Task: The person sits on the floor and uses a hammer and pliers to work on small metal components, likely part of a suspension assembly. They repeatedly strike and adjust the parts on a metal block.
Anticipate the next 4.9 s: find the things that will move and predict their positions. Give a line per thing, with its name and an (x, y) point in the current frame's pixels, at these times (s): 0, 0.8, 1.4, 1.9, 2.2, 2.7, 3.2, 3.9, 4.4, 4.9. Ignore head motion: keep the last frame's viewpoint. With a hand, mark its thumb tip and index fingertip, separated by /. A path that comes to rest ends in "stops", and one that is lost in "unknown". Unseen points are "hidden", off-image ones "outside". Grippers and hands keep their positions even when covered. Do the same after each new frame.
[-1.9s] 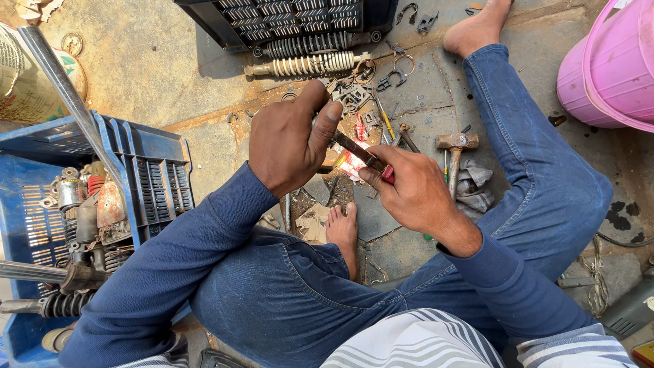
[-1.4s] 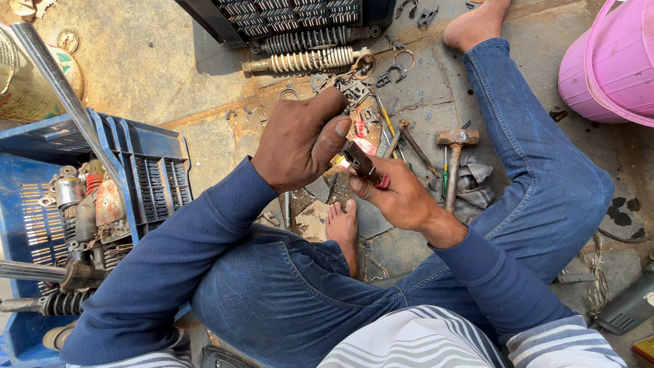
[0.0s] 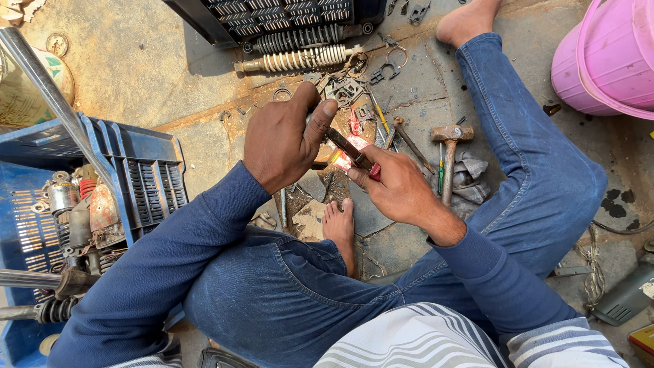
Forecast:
red-handled pliers: (358, 157) (350, 162) (342, 167) (337, 188) (374, 162) (369, 163) (387, 144) (394, 139) (399, 142) (402, 140)
small silver metal component: hidden (326, 100) (311, 96) (297, 92) (298, 106) (322, 110) (326, 101) (331, 107) (336, 96) (326, 85)
left hand: (330, 106)/(316, 109) (326, 105)/(319, 118) (315, 103)/(309, 106) (297, 99)/(295, 95) (289, 76)/(306, 100) (336, 120)/(333, 106) (338, 124)/(345, 85) (343, 131)/(345, 77) (321, 75)/(334, 76) (331, 96)/(324, 77)
right hand: (348, 172)/(360, 166) (330, 181)/(345, 168) (320, 197)/(333, 190) (317, 218)/(338, 221) (354, 175)/(342, 170) (353, 176)/(339, 179) (375, 166)/(379, 159) (386, 157)/(390, 130) (387, 149)/(380, 146) (392, 145)/(385, 148)

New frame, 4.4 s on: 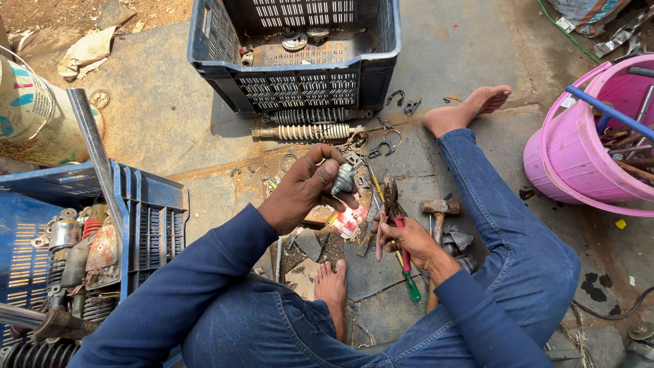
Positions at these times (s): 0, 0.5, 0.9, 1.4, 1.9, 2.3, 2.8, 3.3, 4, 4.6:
red-handled pliers: (393, 218) (396, 216) (421, 208) (486, 195) (543, 188) (543, 190) (551, 195) (560, 198) (551, 197) (468, 195)
small silver metal component: (343, 180) (341, 164) (402, 146) (423, 140) (437, 158) (421, 159) (416, 170) (421, 175) (417, 174) (416, 151)
left hand: (333, 163)/(343, 164) (339, 178)/(334, 163) (337, 168)/(334, 158) (339, 163)/(341, 149) (351, 166)/(352, 154) (336, 164)/(340, 154) (327, 169)/(333, 158) (329, 171)/(334, 160) (329, 168)/(332, 158) (337, 166)/(332, 157)
right hand: (382, 223)/(375, 220) (387, 220)/(380, 222) (409, 212)/(402, 211) (462, 196)/(454, 195) (493, 184)/(492, 185) (490, 184)/(486, 185) (490, 188)/(488, 194) (493, 188)/(497, 197) (488, 189)/(491, 200) (451, 201)/(449, 201)

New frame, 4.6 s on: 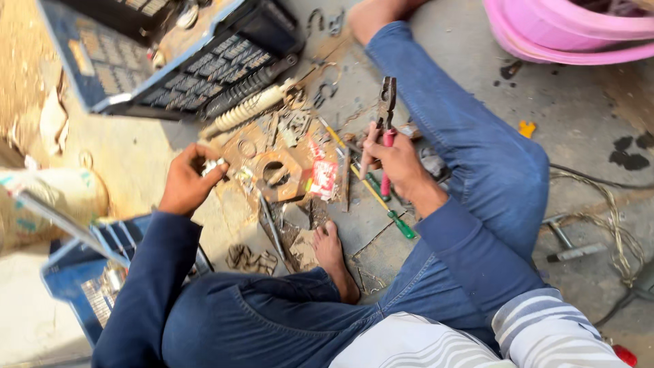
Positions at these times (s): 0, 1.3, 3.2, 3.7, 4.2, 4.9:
red-handled pliers: (383, 130) (397, 125) (373, 118) stops
small silver metal component: (213, 167) (273, 163) (278, 164) stops
left hand: (225, 167)/(217, 160) (262, 169)/(244, 160) outside unknown
right hand: (367, 144)/(367, 144) (355, 147)/(363, 124) outside outside outside (308, 185)/(322, 186)

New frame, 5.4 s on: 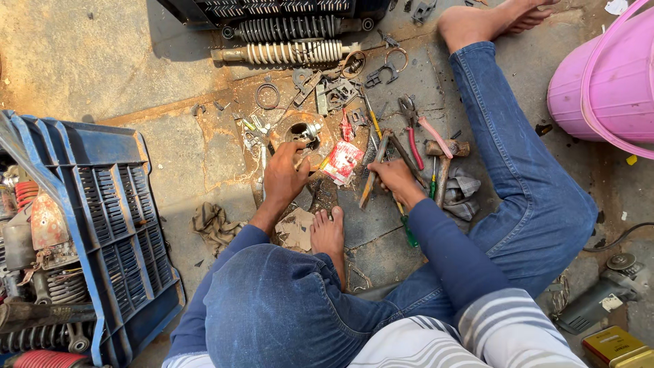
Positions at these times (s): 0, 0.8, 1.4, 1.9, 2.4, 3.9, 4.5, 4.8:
red-handled pliers: (415, 125) (415, 125) (415, 125) (415, 125) (415, 125) (401, 134) (390, 141) (390, 141)
steel chisel with mushroomed head: (374, 169) (351, 113) (342, 113) (335, 111) (323, 100) (301, 104) (291, 99) (306, 100)
left hand: (307, 157)/(304, 144) (313, 132)/(304, 112) (313, 133)/(305, 112) (312, 133)/(306, 112) (312, 120)/(301, 74) (330, 99)/(320, 112) (320, 91)/(312, 107) (330, 95)/(320, 110)
right hand: (361, 157)/(367, 169) (323, 111)/(322, 99) (317, 113)/(315, 102) (316, 116)/(314, 106) (305, 115)/(317, 111) (409, 164)/(433, 154) (420, 170)/(433, 170) (421, 155)/(423, 161)

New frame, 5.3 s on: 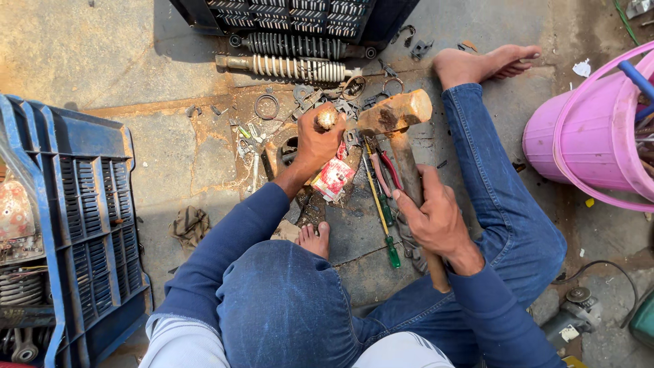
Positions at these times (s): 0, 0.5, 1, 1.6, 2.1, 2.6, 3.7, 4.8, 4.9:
steel chisel with mushroomed head: (325, 122) (321, 118) (316, 114) (316, 106) (303, 106) (324, 126) (330, 125) (324, 123) (324, 122)
wooden-handled hammer: (405, 158) (353, 135) (375, 112) (410, 183) (417, 192) (410, 183) (400, 128) (499, 117) (547, 128)
left hand: (343, 116)/(340, 118) (333, 115)/(336, 116) (330, 112)/(328, 108) (340, 108)/(325, 117) (326, 101)/(321, 102) (341, 105)/(335, 123) (342, 113)/(336, 121) (337, 108)/(326, 109) (335, 107)/(323, 104)
right hand: (397, 191)/(409, 173) (365, 166)/(379, 148) (375, 152)/(393, 135) (403, 200)/(406, 200) (408, 209)/(409, 208) (401, 220)/(408, 210) (397, 172)/(405, 164) (463, 196)/(451, 174) (451, 199)/(449, 171)

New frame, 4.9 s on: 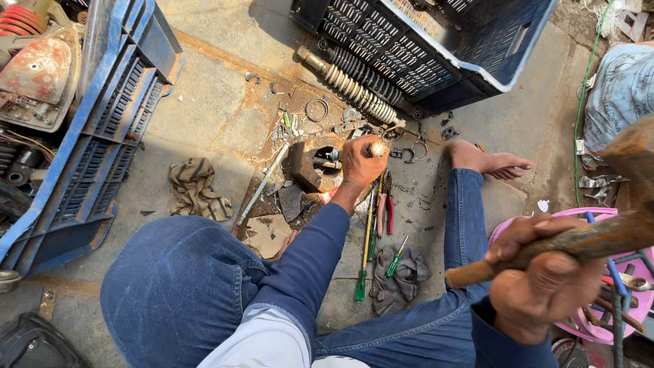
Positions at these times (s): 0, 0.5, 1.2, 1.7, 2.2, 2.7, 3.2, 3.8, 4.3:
small silver metal component: (331, 155) (331, 155) (331, 155) (337, 165) (332, 169) (330, 165) (331, 162) (336, 164) (337, 166)
steel chisel with mushroomed head: (375, 150) (349, 133) (291, 180) hidden hidden hidden hidden hidden hidden
wooden-handled hammer: (603, 230) (429, 215) (412, 233) (412, 237) (410, 239) (410, 238) (409, 237) stops
left hand: (391, 144)/(382, 137) (370, 126)/(359, 128) (343, 164)/(336, 147) (352, 173)/(348, 150) (350, 179)/(346, 149) (352, 174)/(336, 152) (350, 170)/(332, 146) (357, 174)/(341, 153) (355, 177)/(351, 158)
right hand: (515, 251)/(506, 233) (426, 223)/(413, 232) (400, 233)/(399, 239) (400, 238)/(400, 242) (399, 238)/(399, 242) (399, 238)/(400, 241) (398, 237)/(399, 241) stops

